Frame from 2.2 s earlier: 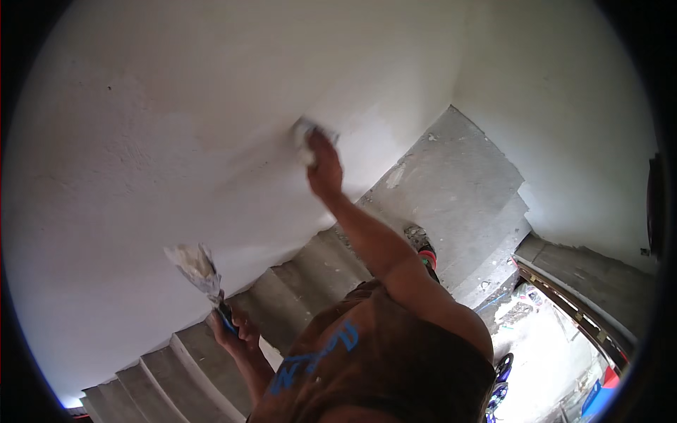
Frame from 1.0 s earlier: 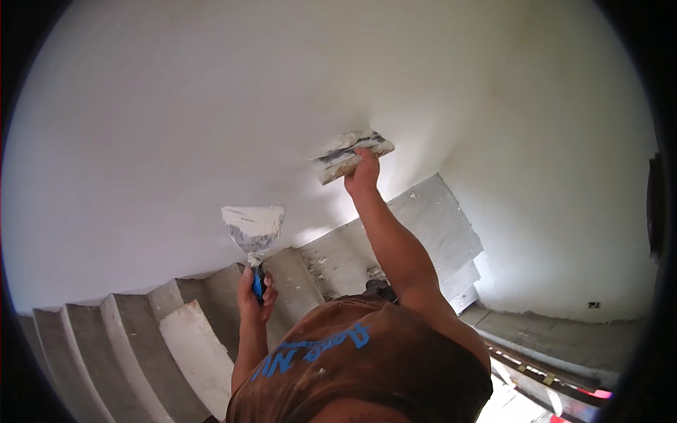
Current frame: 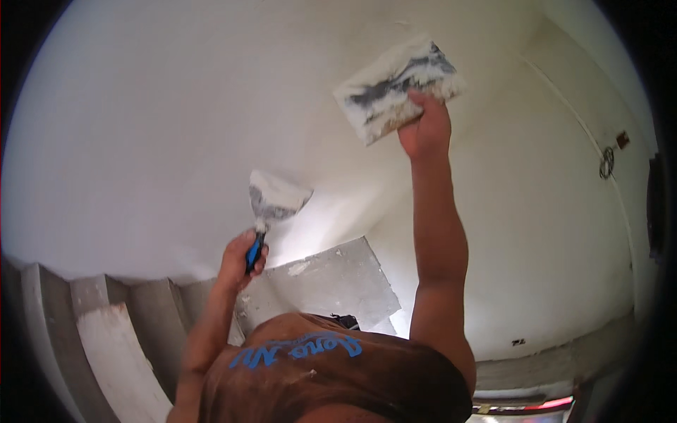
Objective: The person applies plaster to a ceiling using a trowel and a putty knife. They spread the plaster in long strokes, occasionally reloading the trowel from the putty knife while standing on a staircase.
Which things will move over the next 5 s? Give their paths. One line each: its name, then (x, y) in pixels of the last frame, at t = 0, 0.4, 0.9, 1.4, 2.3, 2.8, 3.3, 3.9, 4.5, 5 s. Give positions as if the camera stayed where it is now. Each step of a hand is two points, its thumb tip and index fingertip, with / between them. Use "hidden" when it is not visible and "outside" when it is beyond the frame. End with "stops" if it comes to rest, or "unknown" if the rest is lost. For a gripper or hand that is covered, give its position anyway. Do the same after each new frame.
rectangular plastering trowel: (398, 89) (331, 186) (367, 147) (383, 79) (355, 80) (343, 97) (308, 212) (310, 220) (337, 201) (286, 178)
blue-handled putty knife: (273, 205) (292, 183) (291, 171) (242, 197) (236, 200) (234, 203) (255, 189) (222, 237) (212, 262) (224, 234)
left hand: (251, 232)/(260, 243) (271, 205)/(277, 216) (260, 209)/(276, 217) (220, 239)/(238, 242) (215, 241)/(229, 242) (214, 243)/(227, 246) (243, 232)/(244, 221) (211, 262)/(210, 250) (203, 282)/(204, 283) (211, 256)/(214, 258)
right hand: (414, 91)/(414, 69) (342, 202)/(329, 178) (378, 163)/(368, 135) (379, 100)/(379, 74) (359, 97)/(352, 73) (341, 117)/(334, 92) (328, 201)/(309, 193) (319, 223)/(315, 210) (335, 201)/(340, 196) (279, 191)/(285, 178)

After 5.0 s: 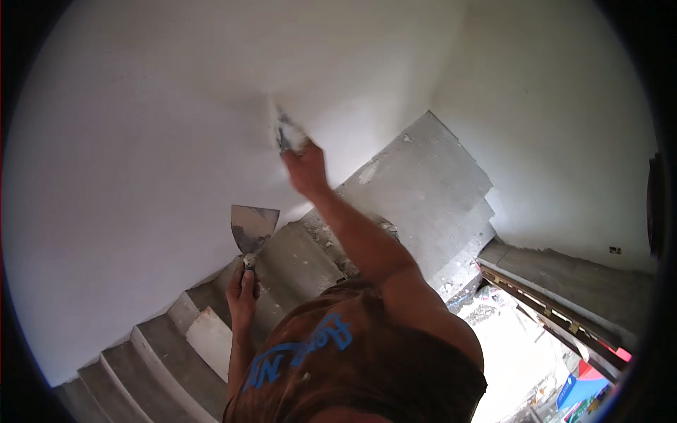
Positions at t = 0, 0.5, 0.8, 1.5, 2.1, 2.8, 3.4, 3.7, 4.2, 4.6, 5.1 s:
rectangular plastering trowel: (289, 131) (288, 210) (362, 121) (255, 152) (231, 155) (356, 56) (287, 202) (294, 200) hidden hidden (175, 64)
blue-handled putty knife: (253, 234) (253, 203) (248, 210) (207, 263) (207, 257) (202, 271) (218, 230) (258, 226) (246, 219) (276, 196) (262, 205)
left hand: (248, 270)/(254, 264) (246, 248)/(260, 246) (237, 261)/(253, 254) (207, 308)/(221, 296) (207, 303)/(221, 291) (200, 312)/(220, 308) (222, 280)/(223, 261) (243, 266)/(229, 242) (251, 258)/(239, 241) (267, 232)/(277, 235) (256, 241)/(264, 242)
right hand: (288, 154)/(288, 131) (316, 220)/(279, 219) (365, 139)/(359, 113) (269, 172)/(265, 139) (254, 170)/(246, 134) (360, 84)/(371, 57) (303, 185)/(286, 179) (309, 185)/(289, 180) unknown

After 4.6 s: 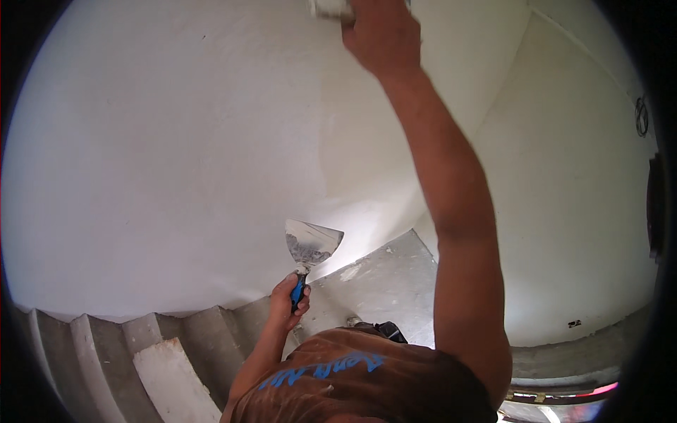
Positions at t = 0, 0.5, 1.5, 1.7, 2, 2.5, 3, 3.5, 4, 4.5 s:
rectangular plastering trowel: (336, 7) (331, 129) (347, 150) (426, 72) (370, 118) outside (355, 123) (420, 106) (369, 118) (266, 124)
blue-handled putty knife: (310, 250) (298, 253) (280, 267) (270, 281) (271, 276) (280, 276) (279, 272) (263, 284) (269, 273) (262, 276)
left hand: (294, 275)/(300, 281) (283, 280)/(288, 283) (267, 300)/(273, 303) (260, 311)/(266, 313) (261, 306)/(267, 308) (267, 305)/(274, 306) (265, 303)/(271, 306) (252, 312)/(259, 315) (253, 307)/(260, 307) (248, 308)/(255, 310)
right hand: (356, 10)/outside (353, 147)/(339, 118) (359, 173)/(356, 143) (427, 94)/(433, 68) (366, 141)/(370, 116) outside (345, 140)/(339, 113) (409, 119)/(415, 106) (367, 131)/(377, 106) (269, 163)/(276, 120)

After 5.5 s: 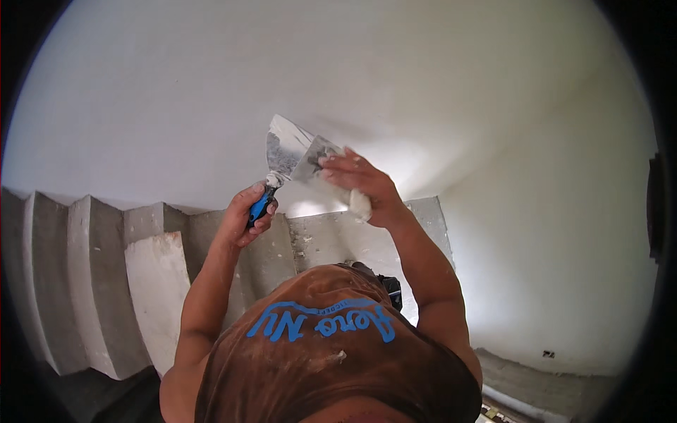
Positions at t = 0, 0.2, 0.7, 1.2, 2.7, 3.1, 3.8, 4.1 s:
rectangular plastering trowel: (333, 174) (353, 164) (333, 189) (426, 88) hidden outside (354, 190) (376, 200)
blue-handled putty knife: (284, 154) (289, 165) (314, 182) (280, 183) (287, 181) (287, 181) (178, 344) (192, 345)
left hand: (259, 183)/(271, 191) (252, 199)/(270, 202) (279, 215)/(288, 189) (275, 219)/(266, 199) (285, 214)/(277, 198) (276, 214)/(274, 198) (197, 350)/(188, 350) (206, 349)/(205, 350)
right hand: (344, 190)/(330, 171) (359, 176)/(347, 152) (351, 173)/(331, 164) (441, 109)/(448, 74) unknown

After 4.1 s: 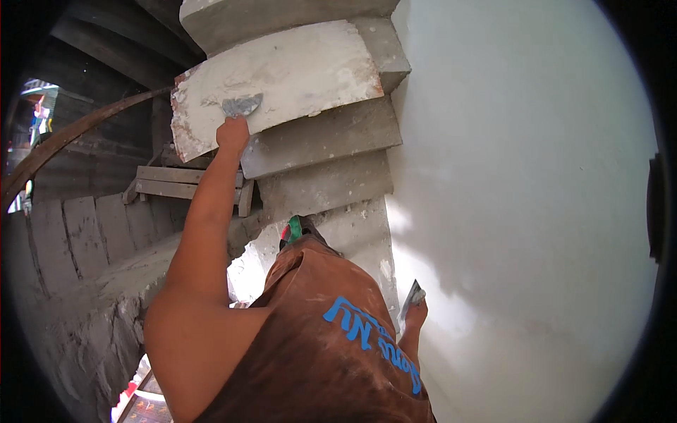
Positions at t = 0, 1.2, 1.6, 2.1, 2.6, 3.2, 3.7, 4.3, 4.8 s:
rectangular plastering trowel: (413, 299) (417, 297) (410, 227) (417, 174) (436, 180) (445, 264) (493, 283) (476, 374) (445, 291)
blue-handled putty knife: (241, 107) (228, 112) (210, 70) (391, 160) (413, 117) (397, 103) (385, 144) (385, 116) (375, 106)
left hand: (239, 125)/(237, 122) (228, 129)/(238, 131) (210, 106)/(221, 107) (342, 178)/(353, 152) (369, 120)/(388, 106) (357, 96)/(368, 97) (349, 127)/(358, 135) (350, 105)/(354, 114) (342, 94)/(346, 101)
right hand: (415, 301)/(419, 293) (420, 296)/(424, 290) (435, 224)/(423, 210) (457, 171)/(439, 147) (473, 199)/(468, 174) (443, 270)/(448, 278) (513, 301)/(522, 309) (484, 385)/(489, 388) (446, 300)/(451, 302)

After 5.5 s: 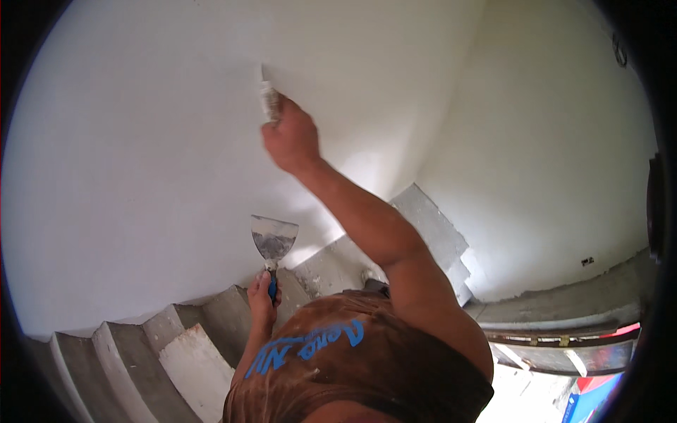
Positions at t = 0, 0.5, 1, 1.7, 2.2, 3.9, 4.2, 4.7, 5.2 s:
rectangular plastering trowel: (269, 97) outside (246, 147) (292, 227) (353, 12) (304, 45) (234, 137) outside outside
blue-handled putty knife: (273, 242) (270, 251) (249, 239) (249, 221) (226, 222) (224, 253) (222, 250) (234, 254) (234, 250)
left hand: (266, 274)/(271, 275) (270, 282)/(276, 279) (249, 273)/(256, 270) (254, 261)/(266, 257) (238, 272)/(250, 249) (227, 294)/(236, 286) (228, 294)/(238, 286) (239, 292)/(245, 285) (237, 291)/(243, 284)
right hand: (271, 123)/(272, 93) outside (244, 168)/(233, 142) (313, 226)/(285, 232) (372, 27)/outside (320, 62)/(319, 33) (255, 155)/(239, 118) outside outside

